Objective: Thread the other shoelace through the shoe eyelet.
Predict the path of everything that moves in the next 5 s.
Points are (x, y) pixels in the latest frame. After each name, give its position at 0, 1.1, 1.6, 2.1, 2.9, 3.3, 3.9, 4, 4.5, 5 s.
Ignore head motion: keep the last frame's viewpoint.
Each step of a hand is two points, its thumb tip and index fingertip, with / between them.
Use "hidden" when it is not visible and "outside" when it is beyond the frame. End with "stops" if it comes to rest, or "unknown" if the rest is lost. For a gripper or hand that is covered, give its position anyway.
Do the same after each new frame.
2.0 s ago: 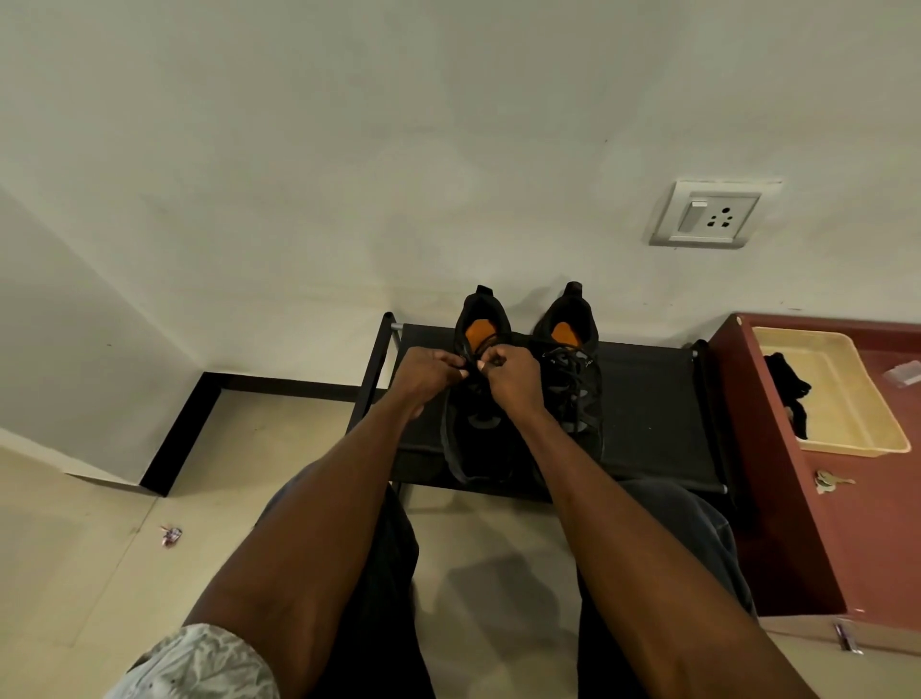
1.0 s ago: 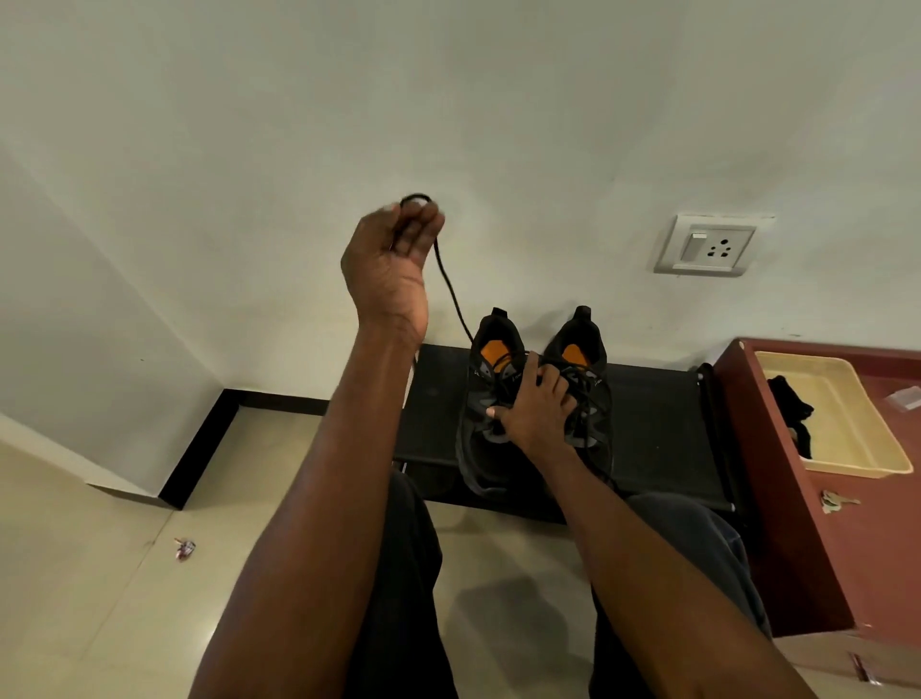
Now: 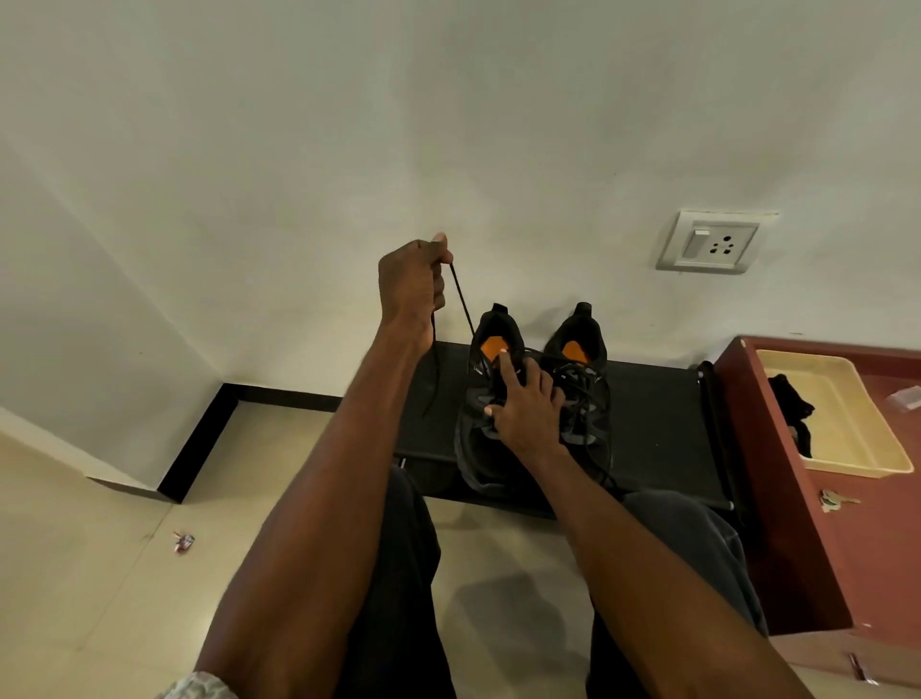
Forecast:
black shoelace: (463, 308) (496, 380) (503, 373) (497, 372) (489, 376) (489, 370) (486, 377) stops
left hand: (443, 250)/(446, 266) (464, 405)/(465, 391) (484, 350)/(505, 357) (498, 373)/(509, 371) (474, 363)/(480, 365) (486, 355)/(483, 363) (468, 367)/(473, 361) (467, 370)/(476, 367) (467, 377)/(475, 376) (466, 374)/(475, 366)
right hand: (488, 405)/(508, 352) (510, 372)/(520, 379) (510, 348)/(502, 344) (500, 354)/(507, 362) (502, 368)/(495, 372) (493, 362)/(490, 360) (515, 366)/(517, 373) (511, 364)/(509, 371) (499, 368)/(497, 374) (495, 369)/(488, 374)

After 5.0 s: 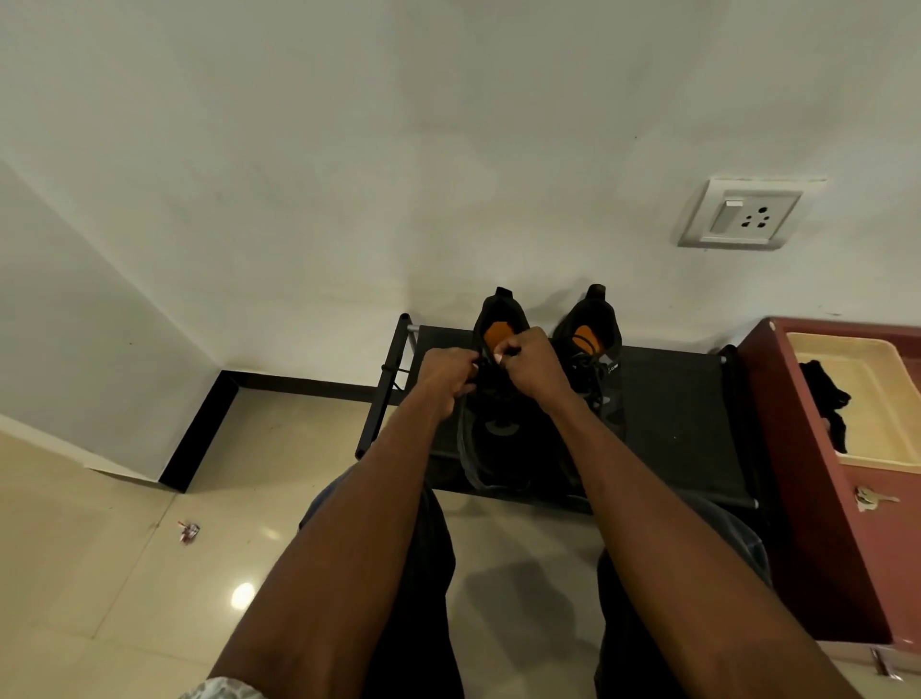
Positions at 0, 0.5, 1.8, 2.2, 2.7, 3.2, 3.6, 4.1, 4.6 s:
black shoelace: (489, 369) (491, 369) (482, 362) (460, 281) (475, 274) (478, 378) (498, 386) (506, 383) (502, 375)
left hand: (471, 366)/(481, 358) (478, 362)/(481, 363) (453, 350)/(453, 344) (433, 207)/(431, 187) (450, 181)/(445, 160) (456, 389)/(452, 386) (502, 443)/(512, 448) (495, 369)/(503, 351) (448, 356)/(438, 330)
right hand: (502, 360)/(495, 366) (492, 404)/(504, 333) (491, 400)/(540, 334) (494, 407)/(507, 343) (495, 409)/(512, 343) (495, 402)/(527, 345) (486, 375)/(493, 386) (524, 351)/(524, 348) (553, 355)/(550, 349)

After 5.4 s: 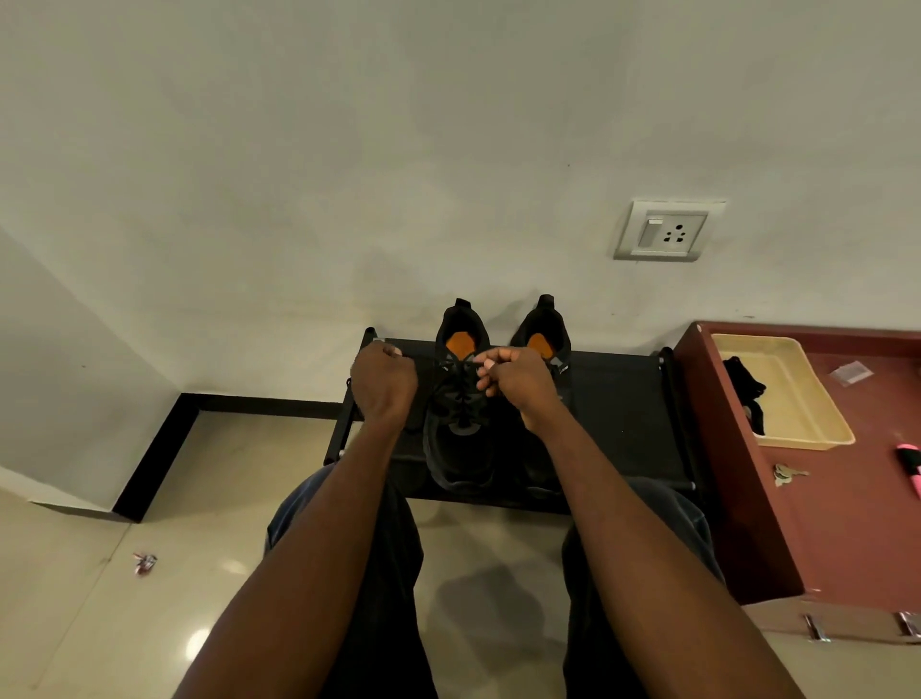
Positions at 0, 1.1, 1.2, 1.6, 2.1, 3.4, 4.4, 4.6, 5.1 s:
black shoelace: (460, 378) (470, 374) (471, 374) (472, 374) (474, 372) (500, 304) (491, 324) (496, 319) (500, 323)
left hand: (392, 358)/(396, 356) (455, 353)/(456, 353) (458, 354)/(459, 356) (457, 353)/(459, 352) (460, 366)/(456, 357) (473, 398)/(451, 343) (476, 390)/(454, 335) (476, 393)/(457, 339) (474, 401)/(461, 356)
right hand: (491, 366)/(481, 370) (471, 380)/(480, 373) (469, 383)/(480, 373) (466, 391)/(476, 374) (463, 387)/(478, 374) (552, 226)/(556, 227) (518, 295)/(507, 308) (519, 267)/(510, 285) (530, 276)/(525, 298)

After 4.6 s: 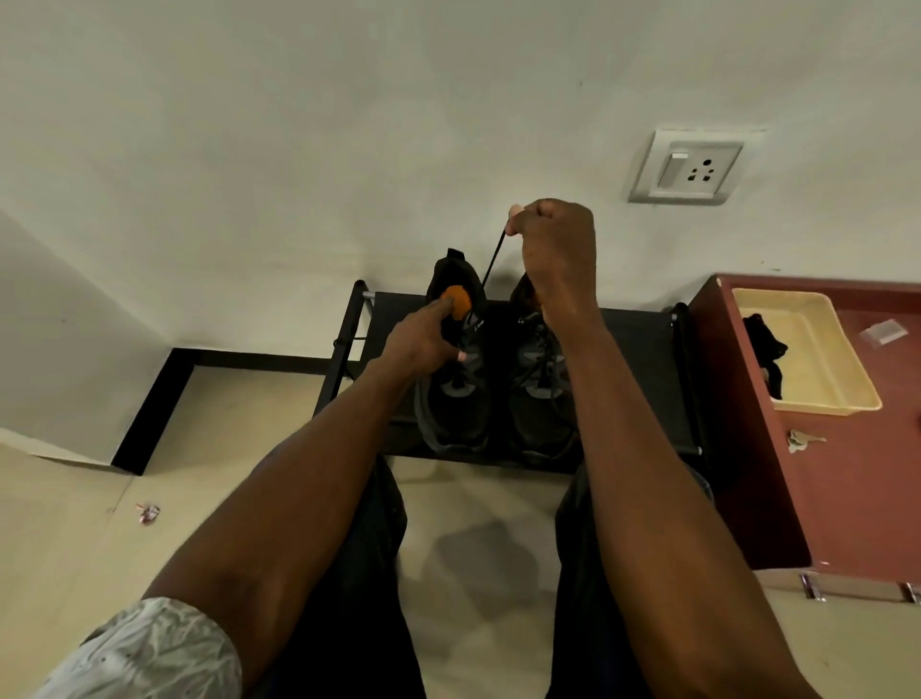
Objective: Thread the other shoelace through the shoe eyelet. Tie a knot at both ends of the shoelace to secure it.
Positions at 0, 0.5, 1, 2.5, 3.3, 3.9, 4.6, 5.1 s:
black shoelace: (488, 277) (492, 281) (454, 335) (447, 331) (443, 310) (451, 223) (422, 120) (417, 130)
left hand: (468, 358)/(449, 299) (466, 366)/(453, 317) (424, 309)/(423, 322) (379, 295)/(381, 297) (362, 207)/(370, 210) outside outside outside
right hand: (515, 216)/(505, 238) (528, 226)/(521, 253) (474, 339)/(484, 328) (515, 296)/(510, 296) (486, 189)/(476, 191) outside outside outside

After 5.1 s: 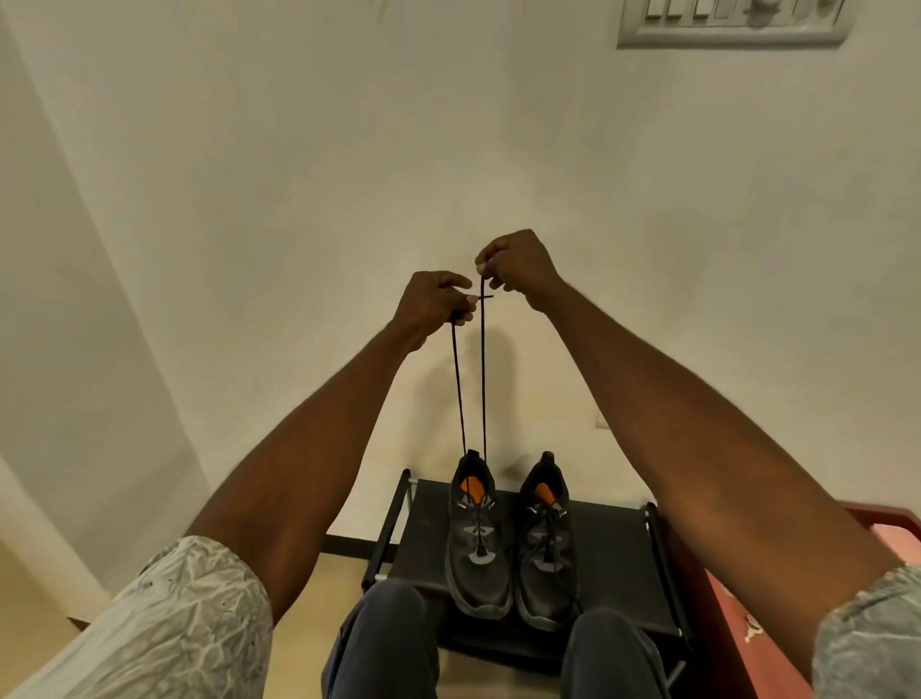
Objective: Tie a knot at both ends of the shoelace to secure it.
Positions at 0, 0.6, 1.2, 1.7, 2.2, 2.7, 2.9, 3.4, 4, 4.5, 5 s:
black shoelace: (478, 396) (472, 390) (472, 391) (479, 372) (471, 415) (484, 424) (485, 425) (473, 495) (476, 504) (476, 512) (477, 504)
left hand: (470, 302)/(467, 291) (476, 303)/(469, 302) (464, 309)/(472, 321) (435, 300)/(447, 304) (447, 418)/(440, 411) (437, 388)/(440, 400) (436, 395)/(445, 402) (427, 483)/(417, 481) (386, 508)/(337, 494) (456, 508)/(457, 514) (436, 478)/(443, 483)
right hand: (484, 272)/(483, 272) (479, 324)/(469, 318) (481, 305)/(476, 323) (528, 324)/(513, 326) (570, 360)/(568, 366) (523, 414)/(521, 426) (527, 404)/(530, 415) (524, 488)/(542, 498) (544, 486)/(587, 460) (492, 511)/(504, 525) (509, 480)/(508, 488)

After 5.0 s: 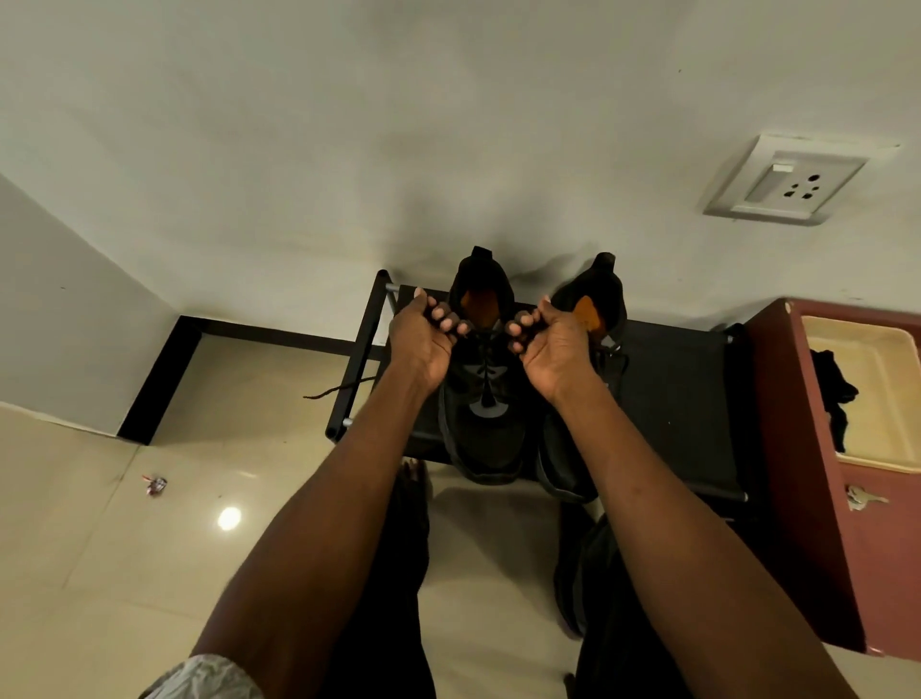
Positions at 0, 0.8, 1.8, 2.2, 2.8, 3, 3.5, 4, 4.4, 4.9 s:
black shoelace: (486, 340) (488, 333) (494, 299) (491, 302) (494, 305) (503, 302) (498, 297) (488, 307) (494, 301) (493, 301)
left hand: (423, 296)/(433, 308) (428, 271)/(444, 291) (477, 281)/(478, 268) (484, 284)/(486, 283) (492, 294)/(489, 293) (501, 300)/(501, 299) (501, 298)/(504, 291) (487, 289)/(486, 285) (500, 304)/(504, 295) (489, 292)/(485, 303)
right hand: (539, 302)/(537, 318) (545, 283)/(537, 300) (504, 293)/(486, 274) (506, 288)/(502, 291) (500, 308)/(498, 302) (498, 301)/(495, 294) (494, 296)/(497, 291) (490, 319)/(490, 316) (499, 311)/(488, 299) (491, 314)/(493, 307)

